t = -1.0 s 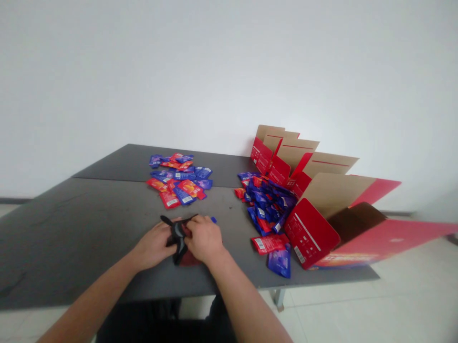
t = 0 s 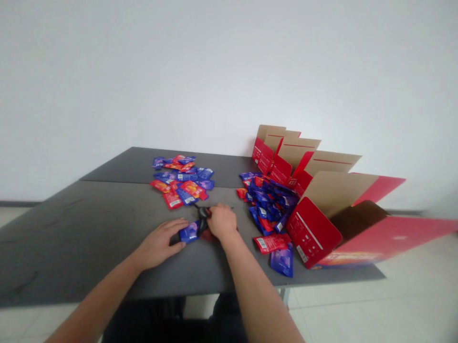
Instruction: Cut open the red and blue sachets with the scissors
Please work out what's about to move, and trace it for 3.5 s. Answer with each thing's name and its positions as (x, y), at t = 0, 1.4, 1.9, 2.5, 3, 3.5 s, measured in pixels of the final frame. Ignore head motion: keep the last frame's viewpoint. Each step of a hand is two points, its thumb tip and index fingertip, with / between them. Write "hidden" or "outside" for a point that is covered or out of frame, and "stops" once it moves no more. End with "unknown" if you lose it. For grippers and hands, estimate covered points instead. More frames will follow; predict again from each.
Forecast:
dark red cloth with black trim: (205, 223) (208, 222) (210, 219) (215, 228) (213, 264) (212, 262)
blue sachet: (190, 232) (192, 232) (193, 231) (193, 232) (196, 230) (204, 215)
left hand: (182, 243)/(189, 226) (182, 243)/(189, 226) (182, 243)/(189, 226) (182, 243)/(188, 225) (182, 245)/(189, 228) (192, 217)/(195, 218)
right hand: (208, 215)/(208, 218) (210, 212)/(211, 217) (213, 211)/(213, 215) (222, 217)/(221, 221) (221, 258)/(218, 251) (218, 257)/(218, 253)

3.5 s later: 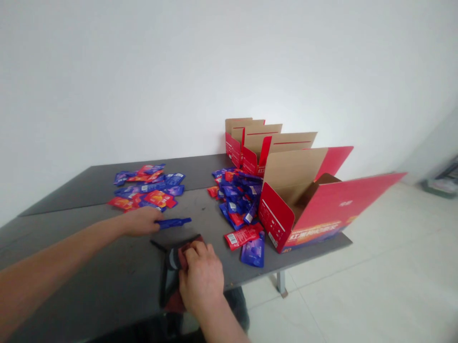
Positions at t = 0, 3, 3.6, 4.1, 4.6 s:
dark red cloth with black trim: (176, 272) hidden hidden (183, 267) (178, 263)
blue sachet: hidden hidden (130, 187) (146, 249) (148, 252)
left hand: (156, 228)/(162, 228) (142, 189)/(145, 192) (134, 192)/(133, 191) (131, 255)/(138, 250) (142, 254)/(153, 246)

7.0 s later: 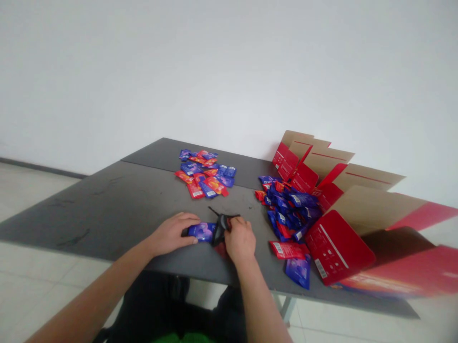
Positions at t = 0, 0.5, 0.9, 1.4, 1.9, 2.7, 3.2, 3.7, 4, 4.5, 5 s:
dark red cloth with black trim: (222, 232) (208, 234) (187, 238) (187, 237) (211, 225) (218, 231) (214, 232) (200, 236) (238, 242) (238, 246) (238, 248)
blue sachet: (203, 232) (197, 231) (204, 231) (204, 230) (194, 231) (199, 230) (199, 230) (192, 231) (206, 234) (203, 236) (208, 220)
left hand: (196, 240)/(202, 226) (195, 238)/(202, 226) (193, 233)/(202, 228) (192, 235)/(201, 227) (195, 238)/(201, 226) (195, 238)/(201, 225) (195, 238)/(201, 225) (194, 236)/(201, 226) (192, 242)/(199, 225) (190, 249)/(198, 229) (197, 221)/(191, 224)
right hand: (231, 230)/(229, 227) (217, 230)/(215, 227) (197, 227)/(196, 226) (201, 224)/(200, 225) (218, 221)/(219, 219) (224, 225)/(223, 225) (221, 227)/(220, 226) (210, 225)/(210, 226) (248, 235)/(249, 235) (249, 241)/(248, 239) (249, 241)/(248, 240)

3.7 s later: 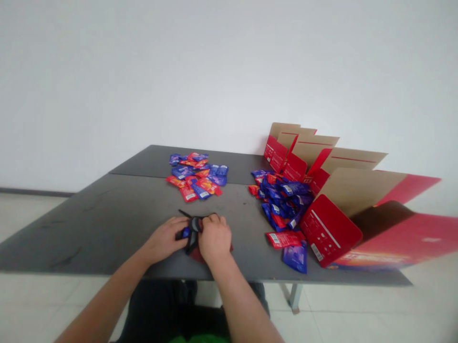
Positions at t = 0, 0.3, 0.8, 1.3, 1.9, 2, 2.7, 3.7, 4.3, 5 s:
dark red cloth with black trim: (195, 236) (234, 236) (234, 240) (234, 242) (234, 242) (227, 238) (196, 217) (199, 219) (189, 227) (221, 217)
blue sachet: (188, 232) (201, 234) (199, 236) (203, 219) (205, 219) (206, 220) hidden hidden (207, 217) (203, 220)
left hand: (189, 237)/(196, 226) (188, 243)/(194, 226) (186, 250)/(194, 230) (191, 222)/(186, 225) (189, 223)/(194, 217) (193, 225)/(197, 217) (195, 227)/(201, 218) (194, 229)/(199, 218) (191, 229)/(195, 220) (197, 228)/(198, 214)
right hand: (204, 224)/(204, 225) (243, 228)/(244, 228) (244, 233)/(243, 232) (245, 234)/(243, 233) (244, 235)/(243, 234) (234, 227)/(233, 223) (207, 210)/(206, 208) (209, 212)/(209, 212) (198, 218)/(200, 216) (225, 212)/(223, 214)

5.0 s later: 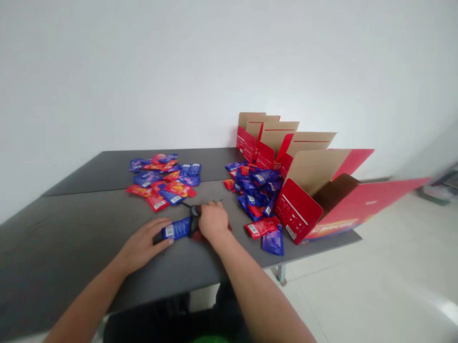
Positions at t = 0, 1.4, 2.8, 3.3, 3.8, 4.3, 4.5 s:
dark red cloth with black trim: (197, 221) (194, 220) (205, 252) (202, 245) (203, 252) stops
blue sachet: (177, 230) (177, 230) (184, 212) (196, 212) (201, 213) (202, 211) (208, 201)
left hand: (171, 240)/(172, 224) (171, 240)/(173, 225) (173, 218)/(174, 218) (203, 194)/(202, 198) (189, 220)/(197, 207) (188, 217)/(195, 210) (198, 207)/(203, 205)
right hand: (201, 215)/(200, 217) (197, 214)/(197, 213) (214, 244)/(211, 240) (209, 248)/(208, 243) (213, 254)/(208, 242) (212, 253)/(209, 242) (210, 251)/(209, 242)

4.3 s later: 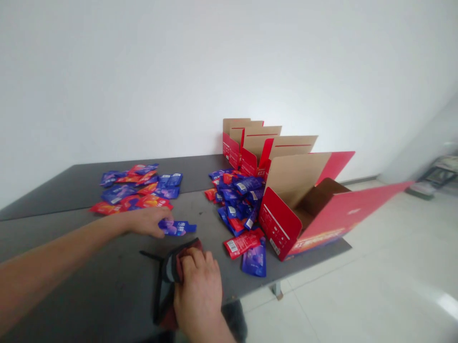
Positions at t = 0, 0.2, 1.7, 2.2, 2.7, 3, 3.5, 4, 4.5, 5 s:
dark red cloth with black trim: (170, 280) (170, 280) hidden hidden (186, 271) (179, 278) (172, 283) (166, 266) (167, 255) (173, 250)
blue sachet: (177, 228) (182, 216) hidden hidden hidden hidden hidden hidden hidden hidden
red and orange sachet: (106, 209) (106, 209) (106, 209) (108, 207) (117, 205) (106, 218) (101, 276) (136, 278) (142, 274) (145, 272)
left hand: (160, 235)/(171, 226) (170, 224)/(179, 220) (107, 188)/(97, 187) (105, 214)/(107, 208) (101, 209)/(103, 209) (84, 225)/(97, 221) (81, 285)/(98, 270) (131, 292)/(141, 269) (133, 294)/(141, 266) (133, 292)/(140, 264)

